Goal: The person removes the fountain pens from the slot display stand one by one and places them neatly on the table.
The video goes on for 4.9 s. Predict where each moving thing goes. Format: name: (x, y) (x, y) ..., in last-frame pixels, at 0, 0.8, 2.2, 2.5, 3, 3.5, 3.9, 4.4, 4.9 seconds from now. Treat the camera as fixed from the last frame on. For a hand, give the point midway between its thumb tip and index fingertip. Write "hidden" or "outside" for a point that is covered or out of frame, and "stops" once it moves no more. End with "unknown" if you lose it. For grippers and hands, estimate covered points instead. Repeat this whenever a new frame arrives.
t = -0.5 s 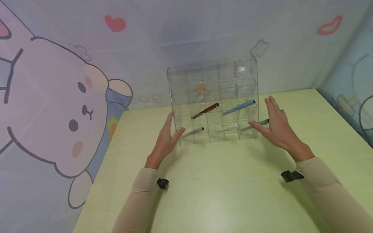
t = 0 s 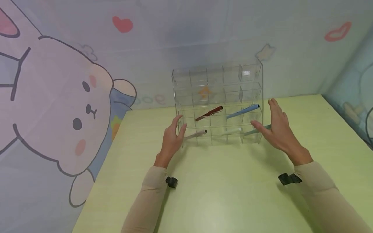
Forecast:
blue fountain pen: (243, 111) (243, 111) (243, 111) (245, 110) (251, 103) (262, 103) (264, 107) (261, 111) (248, 121)
right hand: (255, 110) (254, 106) (245, 106) (246, 104) (253, 99) (267, 100) (270, 102) (265, 104) (251, 110)

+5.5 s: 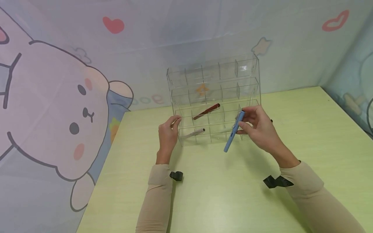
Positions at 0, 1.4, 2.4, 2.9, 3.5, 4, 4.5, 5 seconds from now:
blue fountain pen: (234, 131) (222, 166) (223, 173) stops
right hand: (236, 117) (217, 145) (217, 154) (216, 154) (218, 154) (217, 153) (220, 143) (219, 135)

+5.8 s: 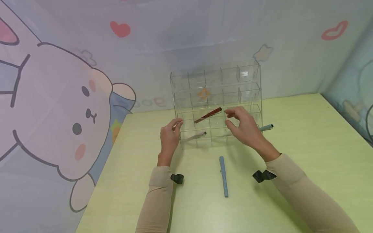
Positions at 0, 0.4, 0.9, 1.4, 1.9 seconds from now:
right hand: (222, 117) (219, 113) (213, 112) stops

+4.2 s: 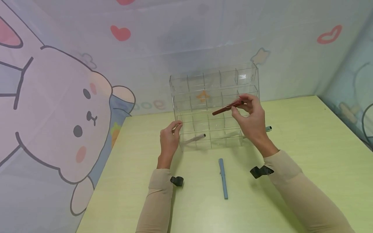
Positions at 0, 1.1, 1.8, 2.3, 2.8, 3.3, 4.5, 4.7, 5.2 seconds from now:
dark red fountain pen: (228, 107) (249, 118) (245, 128) (244, 137) (243, 151) (240, 159) (233, 174) (232, 176) (232, 178)
right hand: (232, 103) (249, 107) (245, 113) (241, 120) (237, 132) (234, 140) (225, 156) (224, 157) (224, 160)

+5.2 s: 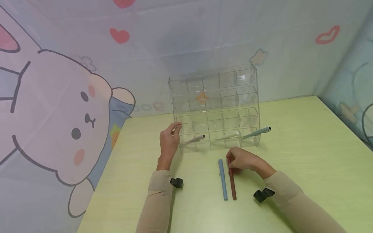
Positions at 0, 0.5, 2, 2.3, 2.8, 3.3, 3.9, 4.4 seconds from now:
right hand: (223, 161) (223, 162) (223, 157) (224, 152) (228, 144) (234, 136) (241, 129) (248, 124)

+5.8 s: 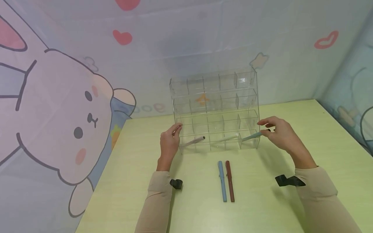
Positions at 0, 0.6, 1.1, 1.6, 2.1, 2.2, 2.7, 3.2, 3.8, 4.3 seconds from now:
gray-green fountain pen: (256, 135) (256, 134) (256, 135) (256, 135) (255, 134) (255, 133) (258, 128) (260, 121) stops
right hand: (253, 127) (257, 134) (256, 134) (253, 134) (252, 133) (251, 132) (254, 126) (256, 119) (261, 113) (261, 110)

